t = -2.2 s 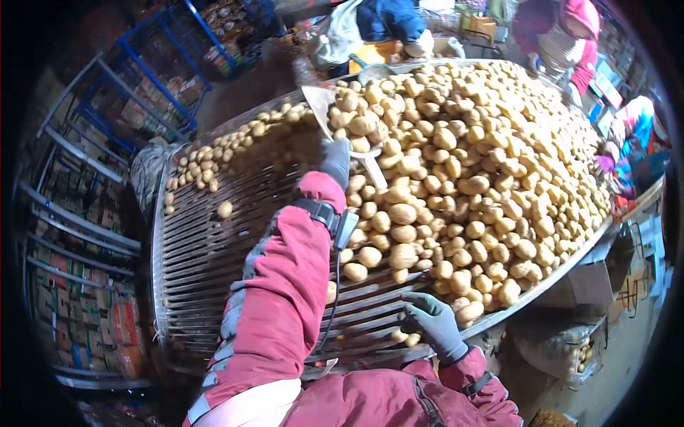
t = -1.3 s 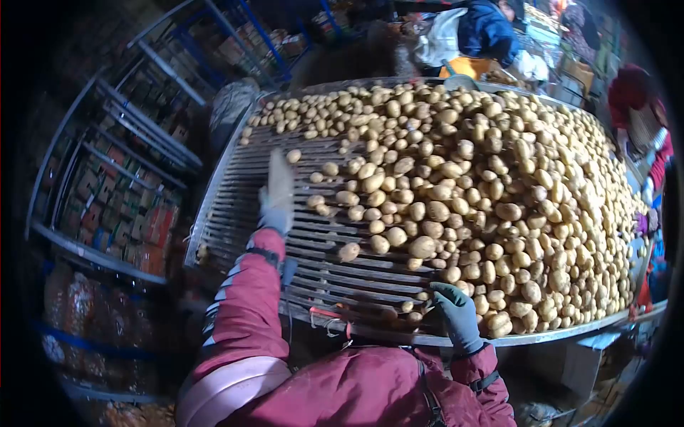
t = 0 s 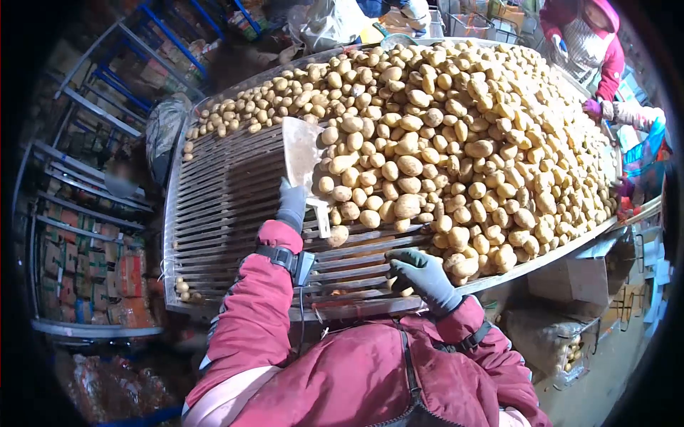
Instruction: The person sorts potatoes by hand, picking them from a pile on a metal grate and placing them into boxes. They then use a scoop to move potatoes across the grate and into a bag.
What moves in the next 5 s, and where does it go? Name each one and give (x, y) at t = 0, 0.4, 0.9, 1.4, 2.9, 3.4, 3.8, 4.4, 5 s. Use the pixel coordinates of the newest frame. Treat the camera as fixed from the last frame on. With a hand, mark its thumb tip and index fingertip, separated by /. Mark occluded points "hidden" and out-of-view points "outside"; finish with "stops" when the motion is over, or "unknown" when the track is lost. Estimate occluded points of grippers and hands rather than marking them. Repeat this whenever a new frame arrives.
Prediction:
white plastic scoop: (303, 158) (335, 162) (373, 118) (411, 78) (323, 238) (348, 199) (401, 165) (461, 116) (362, 239)
left hand: (304, 185)/(291, 172) (357, 186)/(346, 179) (400, 135)/(381, 127) (434, 97)/(415, 89) (342, 267)/(326, 259) (364, 228)/(330, 214) (433, 182)/(420, 177) (493, 142)/(469, 133) (368, 268)/(364, 264)
right hand: (395, 263)/(390, 256) (491, 266)/(483, 260) (537, 264)/(528, 259) (537, 264)/(529, 261) (368, 291)/(369, 292) (370, 279)/(369, 276) (446, 229)/(452, 236) (506, 180)/(507, 187) (466, 268)/(456, 269)

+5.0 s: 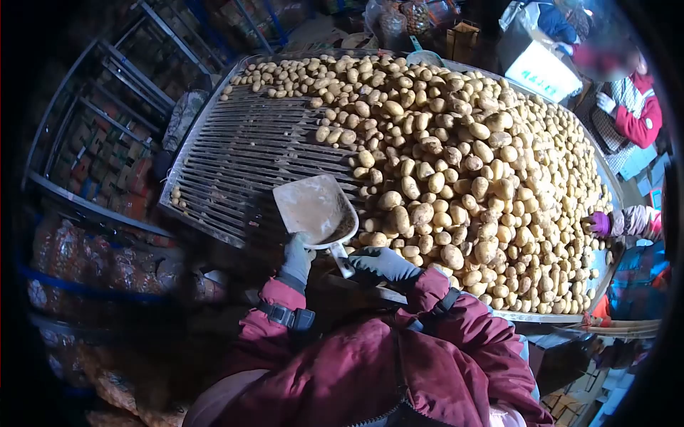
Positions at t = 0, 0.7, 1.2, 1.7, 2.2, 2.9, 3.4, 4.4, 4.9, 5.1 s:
white plastic scoop: (315, 211) (322, 130) (368, 134) (345, 155) (317, 165) stops
brown potato: hidden hidden hidden hidden hidden (518, 313) (515, 287) hidden hidden hidden
left hand: (303, 233)/(304, 230) (323, 136)/(308, 127) (335, 152)/(335, 122) (320, 174)/(320, 163) (456, 209)/(457, 192) (476, 253)/(485, 236) (497, 258)/(505, 243) (492, 265)/(503, 251) (551, 228)/(554, 216) (552, 213)/(555, 201)
right hand: (353, 260)/(352, 261) (401, 277)/(399, 271) (370, 271)/(370, 260) (404, 265)/(399, 259) (485, 302)/(480, 295) (520, 300)/(515, 298) (510, 282)/(511, 274) (573, 326)/(573, 321) (548, 251)/(549, 244) (553, 258)/(551, 255)

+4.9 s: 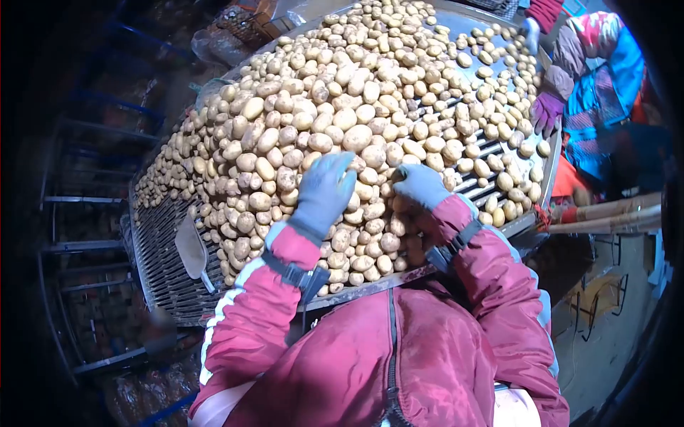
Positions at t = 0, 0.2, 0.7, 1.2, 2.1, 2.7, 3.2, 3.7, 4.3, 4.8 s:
large round pale potato: hidden hidden hidden (335, 195) (379, 218) hidden hidden hidden hidden hidden
yellow potato: hidden hidden (347, 117) (343, 122) (504, 279) (526, 321) hidden hidden hidden hidden
small yellow potato: hidden hidden hidden hidden hidden hidden hidden hidden (408, 185) (459, 187)
oblong yellow potato: hidden hidden hidden hidden hidden hidden hidden hidden (377, 112) (382, 127)
left hand: (353, 178)/(351, 160) (368, 146)/(363, 129) (368, 178)/(365, 163) (317, 185)/(342, 181) (374, 188)/(396, 195) (437, 223)/(444, 213) (419, 228)/(419, 220) (390, 189)/(392, 176) (377, 125)/(375, 111) (383, 134)/(381, 116)
right hand: (396, 188)/(398, 176) (415, 187)/(418, 181) (352, 128)/(352, 118) (342, 132)/(338, 111) (508, 261)/(503, 262) (532, 312)/(534, 311) (478, 236)/(479, 226) (436, 183)/(441, 170) (404, 197)/(408, 184) (452, 172)/(442, 164)

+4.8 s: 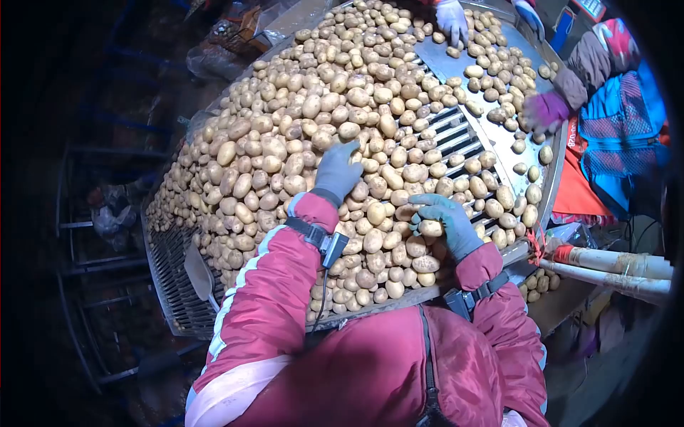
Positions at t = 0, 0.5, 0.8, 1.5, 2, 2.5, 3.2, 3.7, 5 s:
small yellow potato: (431, 227) (405, 255) (490, 308) hidden hidden hidden hidden hidden hidden
oblong yellow potato: (356, 157) (385, 232) (489, 279) hidden hidden hidden hidden hidden hidden
large oval pale potato: hidden hidden hidden hidden hidden (286, 151) (339, 246) (446, 302) hidden
oval yellow potato: hidden hidden hidden hidden (315, 162) (348, 197) (449, 262) hidden hidden
left hand: (357, 164)/(354, 144) (376, 232)/(389, 214) (286, 198)/(280, 181) (330, 222)/(321, 202) (272, 180)/(265, 162) (287, 164)/(279, 149) (334, 228)/(354, 236) (430, 316)/(449, 288) (338, 139)/(328, 119)
right hand: (423, 212)/(414, 202) (391, 232)/(383, 224) (497, 281)/(492, 260) (382, 221)/(379, 212) (316, 181)/(315, 173) (345, 208)/(349, 188) (450, 247)/(445, 244) (475, 297)/(469, 281) (433, 227)/(429, 222)

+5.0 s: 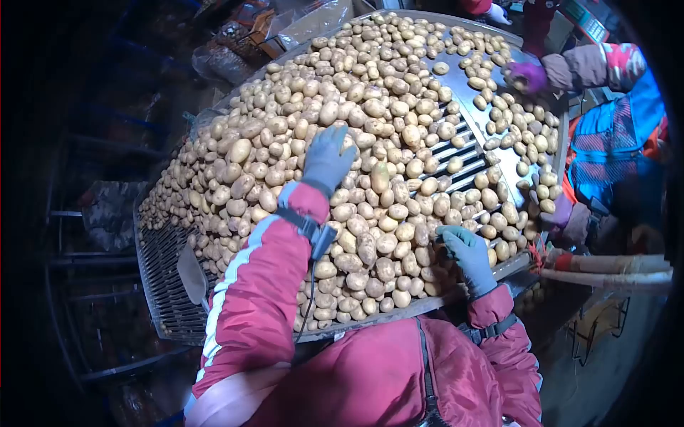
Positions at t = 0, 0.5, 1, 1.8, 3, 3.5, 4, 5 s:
oval tan potato: hidden (418, 200) (418, 216) (524, 331) hidden hidden hidden hidden
oblong pale potato: (345, 141) (382, 136) (410, 193) (535, 338) hidden hidden hidden hidden
left hand: (356, 147)/(348, 127) (382, 153)/(378, 132) (418, 208)/(418, 180) (333, 206)/(322, 180) (376, 211)/(377, 193) (348, 231)/(345, 213) (348, 242)/(330, 221) (349, 240)/(353, 220)
right hand: (446, 237)/(441, 233) (431, 184)/(416, 185) (438, 197)/(415, 199) (552, 334)/(535, 319) (541, 336)/(540, 330) (471, 289)/(463, 277) (354, 302)/(345, 283) (387, 260)/(381, 253)

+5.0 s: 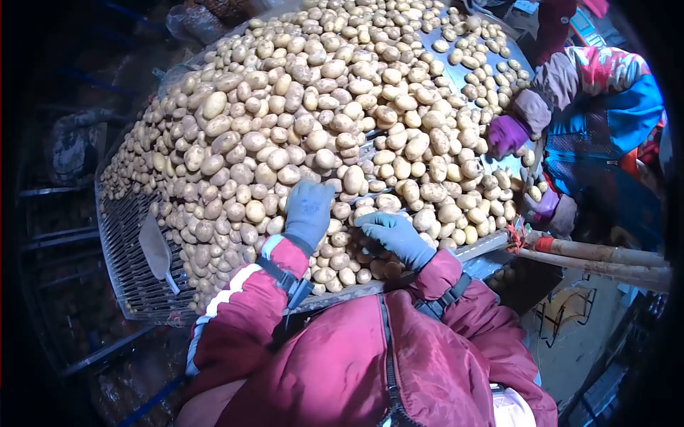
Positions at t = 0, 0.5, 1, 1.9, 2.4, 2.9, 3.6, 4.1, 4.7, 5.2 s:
round tan potato: hidden hidden (407, 161) (395, 222) (385, 262) (463, 315) hidden hidden hidden hidden
oval tan potato: hidden hidden hidden (332, 195) (373, 240) (471, 299) hidden hidden hidden hidden
pale yellow potato: hidden hidden hidden (265, 177) (341, 224) (480, 311) hidden hidden hidden hidden
oblong tan potato: hidden hidden hidden hidden hidden hidden (337, 230) (318, 225) (338, 247) (407, 302)
left hand: (327, 206)/(333, 184) (338, 218)/(340, 208) (308, 170)/(308, 165) (265, 188)/(258, 170) (345, 225)/(347, 203) (432, 325)/(446, 298) (328, 259)/(326, 239) (297, 253)/(295, 236) (307, 247)/(303, 227) (310, 236)/(310, 222)
right hand: (368, 228)/(362, 221) (422, 117)/(426, 106) (399, 153)/(397, 151) (329, 213)/(335, 190) (388, 236)/(371, 228) (463, 303)/(462, 295) (338, 207)/(336, 194) (304, 207)/(311, 196) (324, 237)/(313, 213) (410, 287)/(399, 284)

